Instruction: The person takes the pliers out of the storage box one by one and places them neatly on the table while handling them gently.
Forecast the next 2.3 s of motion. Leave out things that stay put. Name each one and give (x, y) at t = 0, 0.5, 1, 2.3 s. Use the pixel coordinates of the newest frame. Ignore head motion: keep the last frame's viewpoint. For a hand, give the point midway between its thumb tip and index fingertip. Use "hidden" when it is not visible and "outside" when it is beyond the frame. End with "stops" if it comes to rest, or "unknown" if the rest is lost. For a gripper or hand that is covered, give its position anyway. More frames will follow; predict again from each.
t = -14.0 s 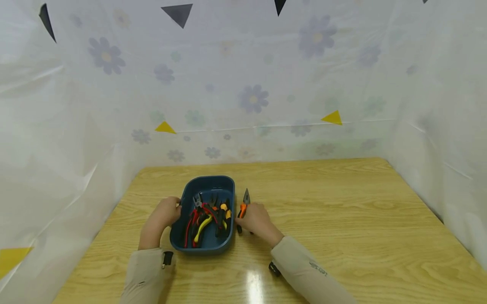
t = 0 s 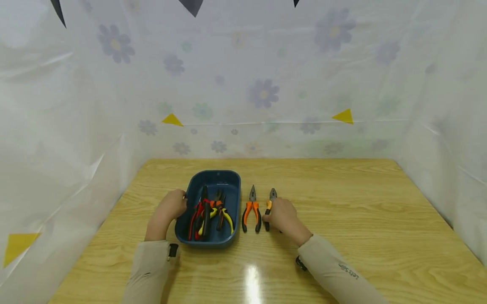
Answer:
right hand: (269, 216) (269, 218) (270, 220) (238, 200)

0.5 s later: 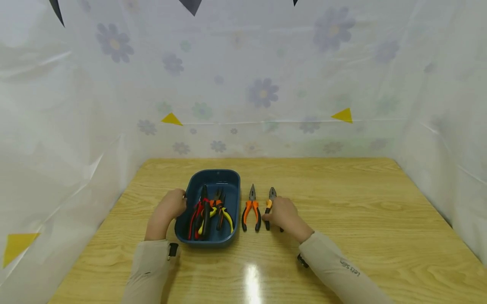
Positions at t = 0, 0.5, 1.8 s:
right hand: (269, 217) (269, 219) (238, 199)

